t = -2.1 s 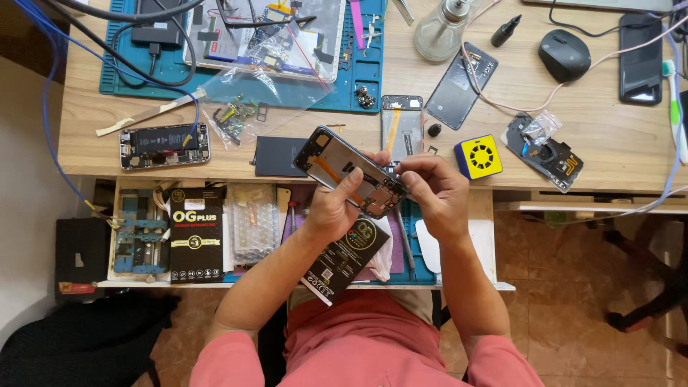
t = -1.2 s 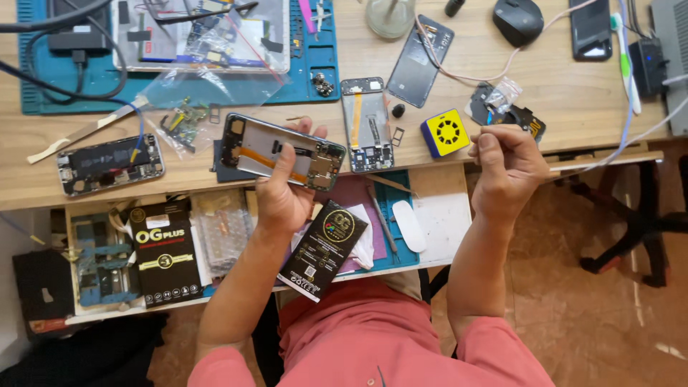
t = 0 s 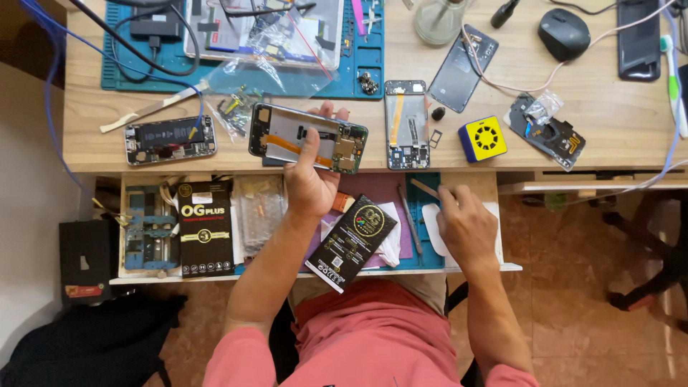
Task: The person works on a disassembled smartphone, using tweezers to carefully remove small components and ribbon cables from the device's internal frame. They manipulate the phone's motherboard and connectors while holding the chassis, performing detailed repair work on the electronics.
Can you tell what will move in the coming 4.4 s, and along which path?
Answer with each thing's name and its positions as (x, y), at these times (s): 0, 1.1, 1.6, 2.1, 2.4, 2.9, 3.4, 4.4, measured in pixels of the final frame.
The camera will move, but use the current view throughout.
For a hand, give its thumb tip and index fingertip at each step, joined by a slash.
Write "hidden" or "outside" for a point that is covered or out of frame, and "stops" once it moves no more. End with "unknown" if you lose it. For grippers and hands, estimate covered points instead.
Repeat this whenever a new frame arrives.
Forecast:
opened smartphone chassis with orange ribbon and green board: (307, 140) (320, 143) (320, 142) (322, 142) (321, 141) (321, 141) (321, 142) (287, 133)
curved metal tweezers: (427, 189) (383, 161) (381, 161) (379, 163) (376, 164) (368, 154) (365, 152) (401, 165)
left hand: (313, 131)/(315, 111) (326, 134)/(331, 116) (329, 132)/(332, 114) (328, 132)/(332, 115) (329, 132)/(332, 115) (329, 133)/(332, 116) (328, 134)/(331, 115) (291, 122)/(292, 103)
right hand: (448, 204)/(442, 192) (370, 161)/(381, 158) (368, 162)/(375, 159) (369, 163)/(370, 164) (370, 166)/(369, 165) (369, 173)/(364, 173) (368, 177)/(365, 175) (393, 161)/(393, 164)

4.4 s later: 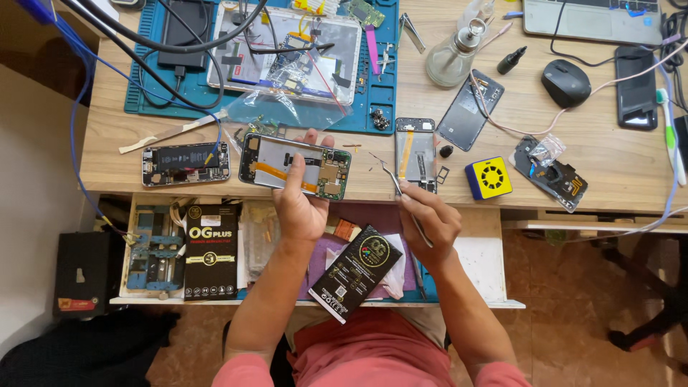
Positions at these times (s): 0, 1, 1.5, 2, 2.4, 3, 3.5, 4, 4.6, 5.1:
opened smartphone chassis with orange ribbon and green board: (295, 167) (298, 166) (303, 168) (319, 174) (347, 184) (353, 187) (355, 188) (356, 186) (368, 197) (363, 192)
curved metal tweezers: (407, 205) (396, 219) (366, 228) (382, 244) stops
tiny thin metal strip: (376, 157) (366, 174) (366, 174) hidden hidden hidden hidden hidden hidden hidden
left hand: (300, 157)/(301, 138) (303, 157)/(304, 138) (309, 162)/(312, 143) (326, 170)/(332, 150) (356, 180)/(367, 165) (364, 185)/(373, 169) (367, 187)/(376, 172) (375, 194)/(325, 143) (377, 191)/(380, 188) (372, 188)/(375, 190)
right hand: (398, 198)/(398, 201) (383, 212)/(386, 213) (375, 247)/(371, 233) (387, 228)/(383, 218) (386, 165)/(386, 157) (385, 162)/(385, 160) (393, 167)/(393, 167) (403, 181)/(401, 180) (386, 201)/(383, 197) (389, 189)/(387, 183)

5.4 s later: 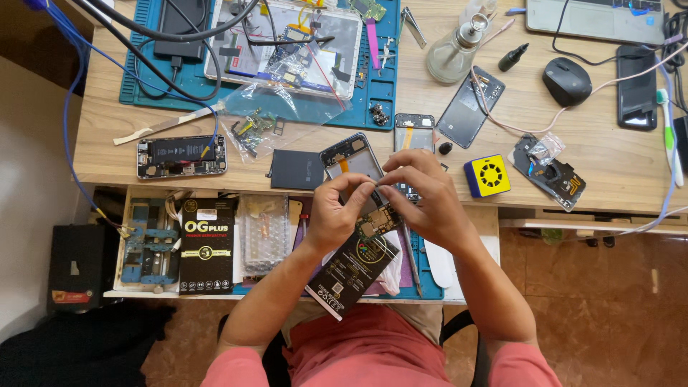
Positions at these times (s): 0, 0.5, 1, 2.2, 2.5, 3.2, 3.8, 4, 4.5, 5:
opened smartphone chassis with orange ribbon and green board: (361, 187) (359, 187) (348, 177) (345, 182) stops
left hand: (372, 182)/(376, 184) (373, 183)/(378, 183) (364, 182)/(331, 150) (362, 189)/(349, 169) (366, 191)/(353, 172) (368, 194)/(356, 175) (374, 198)/(360, 175) (376, 202)/(362, 177) (365, 189)/(352, 169) (365, 191)/(352, 172)
right hand: (383, 186)/(381, 184) (379, 183)/(382, 185) (396, 180)/(397, 181) (387, 188)/(389, 189) (386, 191)/(390, 192) (389, 194)/(391, 196) (390, 196)/(391, 200) (390, 196)/(391, 198) stops

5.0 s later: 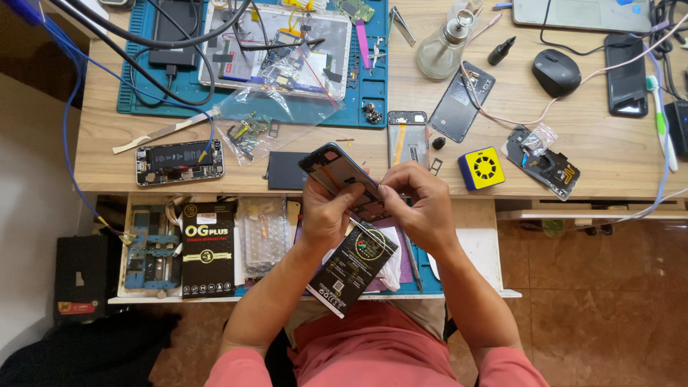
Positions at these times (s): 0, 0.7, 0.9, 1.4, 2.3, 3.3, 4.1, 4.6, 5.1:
opened smartphone chassis with orange ribbon and green board: (345, 182) (346, 182) (345, 183) (346, 186) (353, 189) (353, 188) (344, 182) (325, 192) (319, 191)
left hand: (361, 188)/(347, 169) (361, 188)/(345, 167) (363, 189)/(347, 168) (371, 196)/(355, 173) (369, 196)/(354, 173) (367, 195)/(353, 172) (342, 175)/(343, 155) (274, 196)/(333, 158) (267, 197)/(327, 155)
right hand: (383, 187)/(384, 187) (384, 188)/(384, 187) (385, 189)/(385, 188) (386, 193)/(388, 193) (382, 198)/(389, 196) (384, 197)/(384, 190) (379, 200)/(383, 172) (360, 206)/(365, 180) (355, 214)/(360, 187)

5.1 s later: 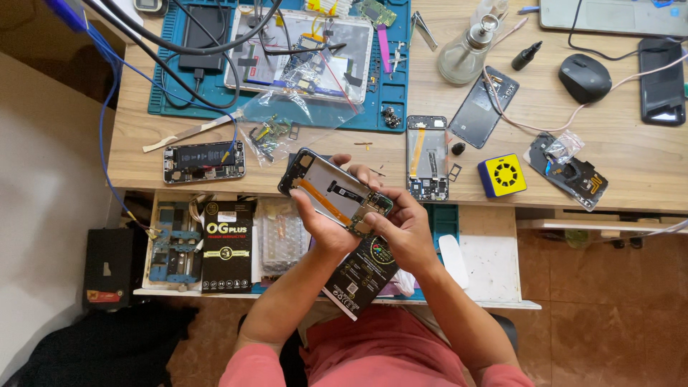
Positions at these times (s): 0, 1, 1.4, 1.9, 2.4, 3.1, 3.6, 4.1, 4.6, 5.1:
opened smartphone chassis with orange ribbon and green board: (337, 192) (292, 175) (296, 176) (323, 181) (328, 185) (330, 186) stops
tiny thin metal strip: (377, 172) (375, 171) (373, 172) (377, 186) (370, 185) (368, 183) hidden hidden hidden hidden
left hand: (286, 197)/(345, 158) (236, 179)/(294, 136) (241, 178)/(299, 136) (276, 174)/(332, 150) (285, 176)/(344, 154) (291, 175)/(347, 158) stops
right hand: (371, 216)/(377, 190) (381, 175)/(385, 174) (381, 170)/(385, 175) (382, 186)/(381, 187) (375, 186)/(376, 190) (373, 186)/(369, 191) (373, 188)/(367, 192) stops

